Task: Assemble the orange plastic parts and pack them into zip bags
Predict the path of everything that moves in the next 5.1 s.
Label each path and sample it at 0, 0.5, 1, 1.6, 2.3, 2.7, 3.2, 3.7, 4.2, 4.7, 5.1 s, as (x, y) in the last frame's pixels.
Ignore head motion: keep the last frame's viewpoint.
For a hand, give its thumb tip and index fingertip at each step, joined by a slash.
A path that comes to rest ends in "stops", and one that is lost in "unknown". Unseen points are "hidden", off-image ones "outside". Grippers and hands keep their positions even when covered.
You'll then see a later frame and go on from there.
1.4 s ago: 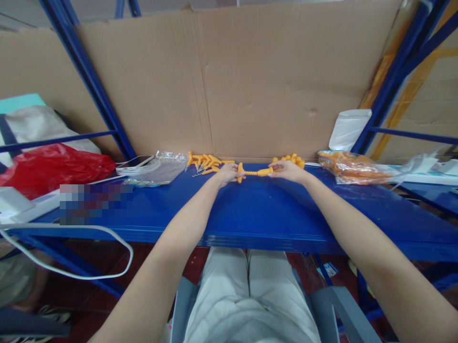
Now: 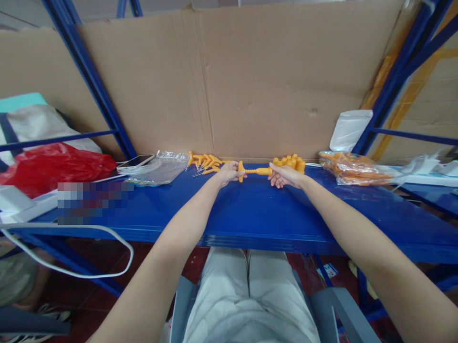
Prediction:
orange T-handle corkscrew: (245, 171) (245, 172) (245, 172) (246, 172) (259, 170) (269, 170) stops
orange plastic sleeve: (264, 171) (263, 171) (264, 171) (264, 172) (270, 174) (276, 179) stops
orange T-handle corkscrew: (213, 169) (213, 169) (213, 169) (213, 169) (213, 169) (213, 169) (220, 170) (224, 180) (231, 176) (233, 169) (235, 171)
left hand: (246, 174)/(243, 168) (246, 174)/(242, 168) (244, 173)/(242, 167) (247, 174)/(243, 167) (223, 169)/(223, 162) (217, 176)/(212, 164) (219, 176)/(222, 171) (227, 181)/(223, 177) (234, 172)/(230, 176) (231, 167)/(229, 166) (230, 171)/(230, 169)
right hand: (268, 163)/(266, 176) (266, 169)/(267, 176) (265, 164)/(268, 175) (266, 163)/(268, 176) (269, 175)/(276, 180) (267, 174)/(277, 180) (273, 169)/(279, 172) (274, 169)/(279, 174) (277, 168)/(282, 173) (305, 163)/(312, 161) (297, 171)/(308, 169)

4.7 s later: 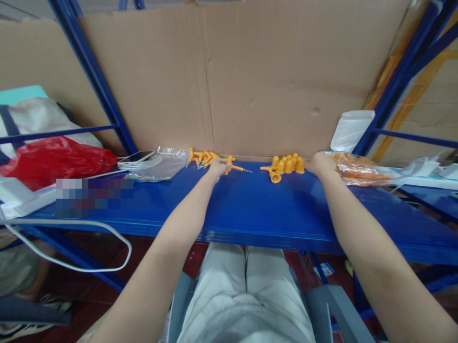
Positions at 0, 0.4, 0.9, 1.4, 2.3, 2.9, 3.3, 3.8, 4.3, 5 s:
orange T-handle corkscrew: (233, 167) (235, 169) (237, 168) (239, 167) (240, 169) (242, 169) stops
orange plastic sleeve: (300, 166) (300, 166) (300, 166) (300, 166) (287, 163) (273, 167) (272, 166) (267, 168) stops
left hand: (231, 164)/(230, 163) (230, 169)/(230, 166) (234, 169)/(234, 165) (237, 171)/(234, 166) (238, 172)/(236, 166) (240, 172)/(238, 168) (241, 172)/(237, 168) (244, 174)/(241, 169) (244, 171)/(240, 167) (244, 171)/(242, 165)
right hand: (305, 162)/(312, 161) (297, 171)/(308, 169) (296, 170)/(301, 171) (295, 171)/(300, 170) (288, 171)/(290, 165) (277, 170)/(275, 166) (277, 170)/(274, 165) (271, 173)/(266, 166) (269, 171)/(264, 164) (266, 167)/(268, 168)

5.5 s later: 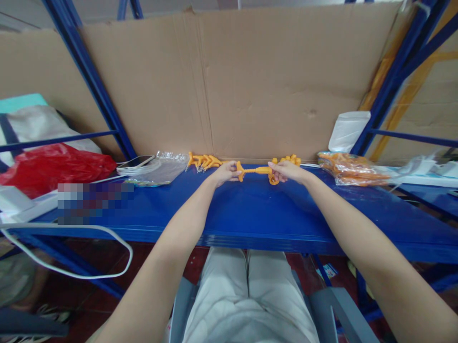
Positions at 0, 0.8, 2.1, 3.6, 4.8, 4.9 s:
right hand: (264, 160)/(273, 176) (262, 163)/(270, 178) (262, 165)/(267, 175) (260, 169)/(264, 174) unknown

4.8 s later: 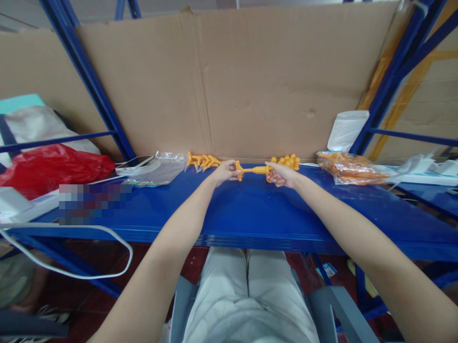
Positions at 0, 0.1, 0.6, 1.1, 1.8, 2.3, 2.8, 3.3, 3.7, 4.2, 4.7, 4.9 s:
orange T-handle corkscrew: (243, 171) (242, 170) (241, 168) (247, 169) (253, 170) stops
orange T-handle corkscrew: hidden hidden hidden (227, 163) (227, 163) (227, 163) (227, 163) (227, 163) (229, 164) (240, 172) (234, 175) (234, 176)
left hand: (243, 173)/(240, 167) (243, 173)/(240, 167) (240, 168)/(239, 164) (241, 172)/(242, 164) (242, 179)/(246, 179) (240, 179)/(245, 179) (224, 175)/(223, 169) (228, 174)/(229, 177) (232, 174)/(234, 173) (242, 172)/(248, 172) (232, 174)/(237, 169) (230, 178)/(235, 175)

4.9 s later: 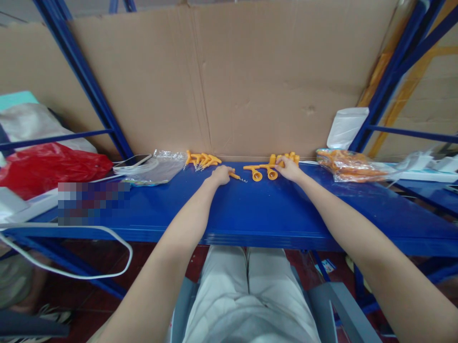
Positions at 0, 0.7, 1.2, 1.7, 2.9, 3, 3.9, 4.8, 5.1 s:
orange T-handle corkscrew: (233, 174) (238, 169) (239, 168) stops
orange plastic sleeve: (281, 164) (270, 167) (267, 167) (263, 166) stops
left hand: (230, 176)/(234, 173) (233, 170)/(236, 167) (233, 169)/(236, 166) (239, 168)/(243, 164) (242, 172)/(241, 167) stops
right hand: (276, 165)/(273, 164) (273, 171)/(263, 161) (270, 171)/(260, 162) (264, 171)/(257, 161) (266, 169)/(263, 159) (266, 170)/(262, 160) (263, 169)/(265, 168) (262, 167)/(264, 169) (260, 172)/(262, 168)

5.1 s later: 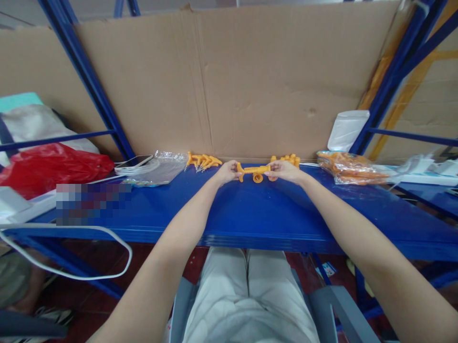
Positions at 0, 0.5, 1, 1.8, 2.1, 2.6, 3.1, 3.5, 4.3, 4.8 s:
right hand: (261, 174)/(263, 170) (263, 173)/(263, 170) (262, 169)/(265, 174) (261, 163)/(268, 175) (261, 169)/(265, 171) (263, 161)/(269, 173) (264, 167)/(268, 170) (264, 160)/(270, 176) (263, 163)/(268, 172) (261, 163)/(266, 173)

